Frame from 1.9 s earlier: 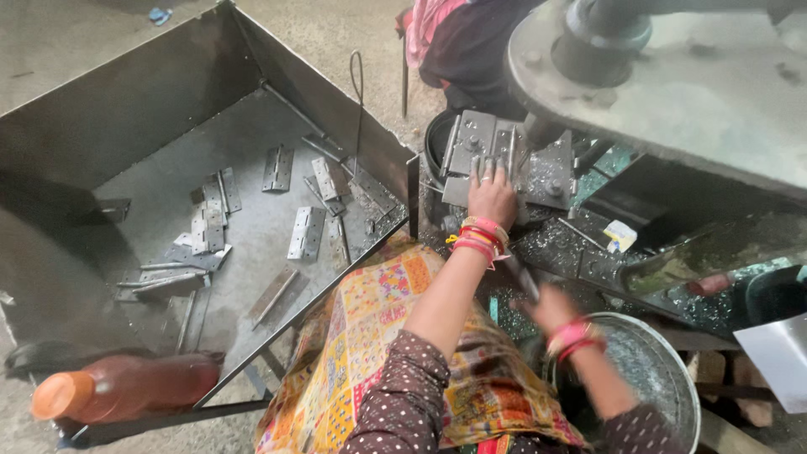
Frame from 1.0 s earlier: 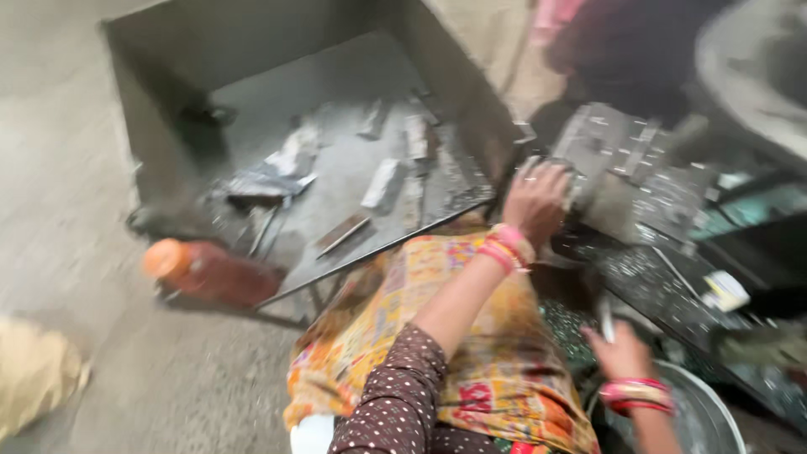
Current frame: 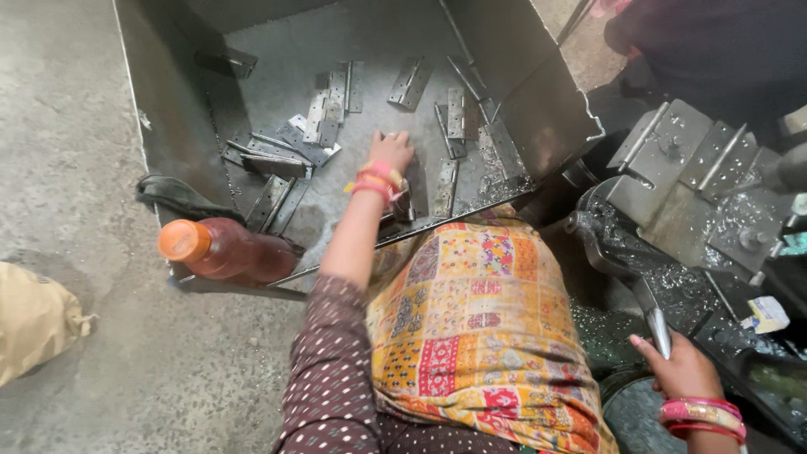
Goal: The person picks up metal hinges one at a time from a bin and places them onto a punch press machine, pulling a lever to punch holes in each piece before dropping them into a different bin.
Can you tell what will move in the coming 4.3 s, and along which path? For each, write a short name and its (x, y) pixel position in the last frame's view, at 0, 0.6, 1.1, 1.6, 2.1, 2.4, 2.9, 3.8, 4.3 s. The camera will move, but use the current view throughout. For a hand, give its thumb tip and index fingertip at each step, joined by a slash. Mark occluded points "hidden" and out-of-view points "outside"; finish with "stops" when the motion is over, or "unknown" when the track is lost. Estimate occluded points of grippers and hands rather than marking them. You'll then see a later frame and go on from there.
metal press lever handle: (657, 328) (640, 328) (638, 325) (644, 322) (639, 323) (634, 331) (618, 334) (654, 311) (644, 320)
shiny steel hinge: (400, 199) (522, 211) (698, 228) (686, 227) (687, 223) (691, 219) (695, 220) (709, 189) (717, 184)
left hand: (407, 160)/(413, 148) (434, 222)/(439, 210) (674, 284)/(698, 253) (648, 267)/(652, 247) (653, 256)/(656, 239) (658, 249)/(660, 234) (658, 253)/(666, 233) (673, 231)/(674, 211) (679, 224)/(686, 200)
right hand: (634, 339)/(655, 338) (616, 340)/(638, 349) (614, 338)/(634, 345) (616, 335)/(643, 343) (611, 338)/(641, 341) (609, 343)/(629, 343) (593, 349)/(616, 355) (623, 336)/(651, 340) (611, 342)/(638, 349)

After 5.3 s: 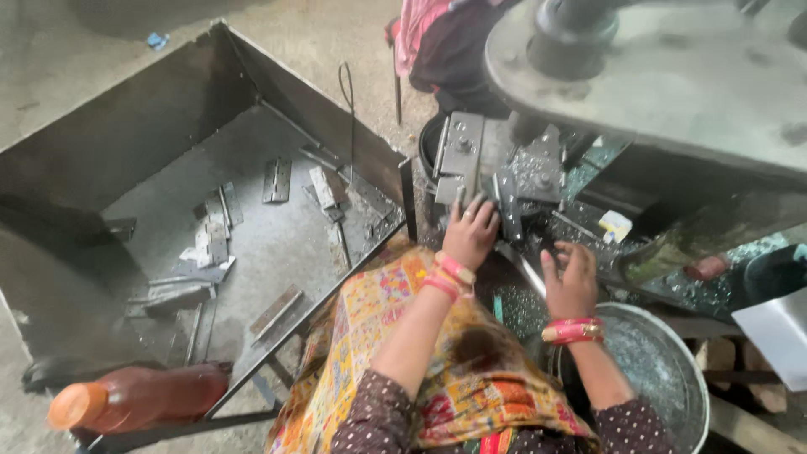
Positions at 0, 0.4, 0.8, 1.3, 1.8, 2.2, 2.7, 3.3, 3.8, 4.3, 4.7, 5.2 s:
metal press lever handle: (530, 274) (530, 274) (530, 274) (514, 265) (524, 267) (519, 275) (520, 273) (532, 282) (525, 277) (526, 277) (524, 273) (532, 282)
shiny steel hinge: (501, 202) (468, 188) (477, 179) (496, 181) (495, 164) (498, 161) (501, 144) (497, 138) stops
brownish steel hinge: (276, 313) (276, 313) (276, 313) (276, 313) (276, 313) (276, 313) (276, 313) (276, 313) (275, 303) (277, 276) (259, 303) (282, 266)
left hand: (494, 224)/(496, 211) (500, 193)/(501, 186) (486, 206)/(460, 174) (498, 220)/(494, 192) (495, 195)/(490, 185) (496, 201)/(491, 181) (498, 192)/(497, 180) (464, 206)/(462, 189) (271, 298)/(270, 292) (269, 256)/(268, 245) (265, 275)/(247, 272) (263, 251)/(256, 234)
right hand: (545, 257)/(560, 248) (540, 258)/(552, 250) (538, 260)/(552, 252) (523, 277)/(543, 265) (520, 291)/(538, 284) (514, 297)/(534, 293) (512, 300)/(535, 290) (520, 300)/(546, 296) (523, 291)/(549, 290) (523, 290)/(548, 288) stops

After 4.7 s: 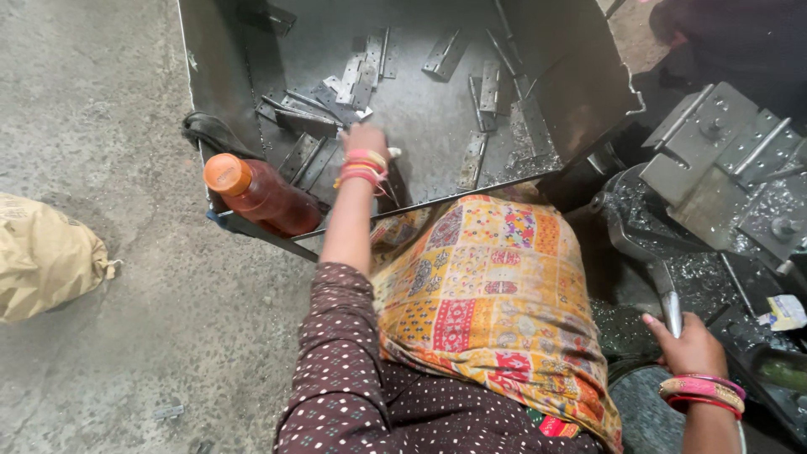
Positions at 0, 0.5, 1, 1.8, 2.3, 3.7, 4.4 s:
metal press lever handle: (671, 306) (668, 317) (650, 304) (643, 304) (648, 303) (633, 307) (629, 310)
brownish steel hinge: (388, 179) (441, 158) (679, 140) (727, 225) (733, 206) (754, 168) (761, 150)
left hand: (394, 155)/(379, 142) (416, 131)/(419, 110) (661, 185)/(674, 149) (698, 261)/(691, 229) (683, 236)/(691, 212) (712, 205)/(712, 188) (708, 185)/(718, 174)
right hand: (647, 319)/(668, 330) (639, 320)/(664, 325) (630, 316)/(651, 325) (622, 321)/(646, 325) (624, 320)/(654, 324) (616, 327)/(632, 337) (609, 326)/(625, 338)

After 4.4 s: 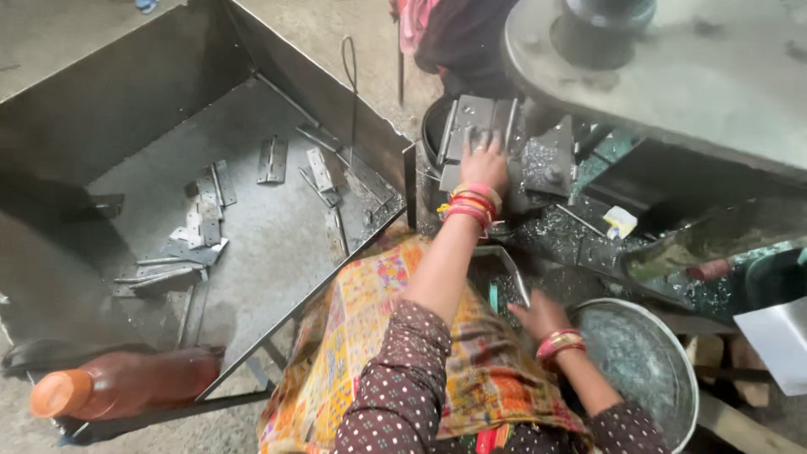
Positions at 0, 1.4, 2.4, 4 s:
brownish steel hinge: (507, 126) (497, 186) (505, 160) (495, 127)
left hand: (499, 163)/(504, 150) (506, 219)/(484, 191) (503, 189)/(498, 175) (493, 169)/(491, 162)
right hand: (510, 307)/(530, 307) (534, 269)/(548, 264) (513, 301)/(531, 294) (509, 310)/(529, 311)

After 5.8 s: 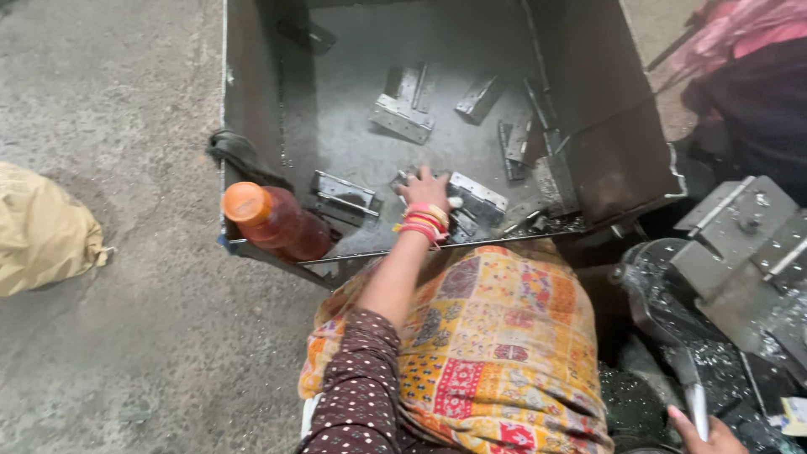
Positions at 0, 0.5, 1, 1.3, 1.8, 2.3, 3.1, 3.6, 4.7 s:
metal press lever handle: (694, 397) (702, 410) (702, 411) (696, 417) (685, 402) (667, 396) (653, 390) (674, 394) (668, 398)
perforated steel hinge: (402, 120) (414, 114) (478, 141) (716, 276) outside outside outside outside outside
left hand: (446, 192)/(441, 174) (419, 114)/(381, 78) (457, 147)/(472, 133) (635, 291)/(652, 291) (761, 368)/(789, 332) (734, 338)/(744, 322) (730, 340)/(736, 327) (741, 323)/(744, 298) (753, 313)/(754, 295)
right hand: (665, 406)/(684, 417) (667, 411)/(689, 426) (678, 416)/(687, 429) (673, 418)/(687, 431) (664, 414)/(680, 430) (645, 412)/(668, 419) (627, 409)/(647, 423) (643, 414)/(664, 425) (637, 412)/(663, 422)

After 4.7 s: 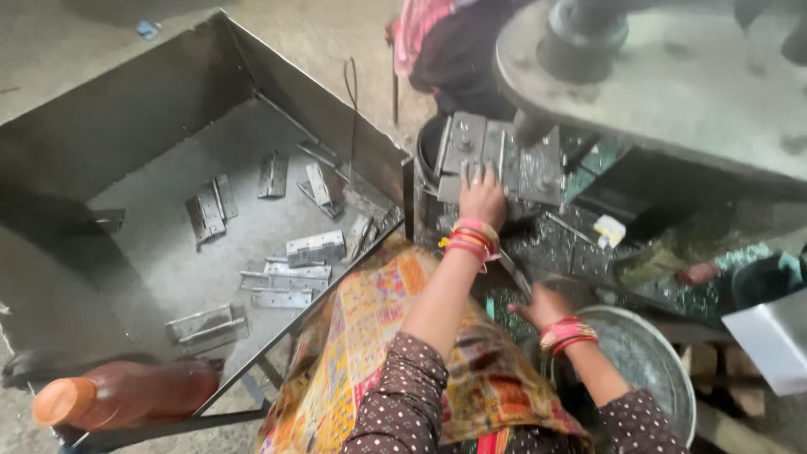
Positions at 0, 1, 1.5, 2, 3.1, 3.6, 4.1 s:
perforated steel hinge: (501, 154) (500, 136) (508, 221) (473, 193) (499, 180) (501, 163) (505, 155)
left hand: (498, 189)/(494, 177) (491, 176)/(491, 170) (497, 247)/(500, 226) (512, 199)/(510, 187) (501, 209)/(491, 186) (499, 200)/(492, 183) (502, 191)/(498, 175)
right hand: (509, 303)/(533, 295) (507, 306)/(526, 306) (539, 260)/(559, 254) (541, 262)/(558, 257) (510, 304)/(534, 293) stops

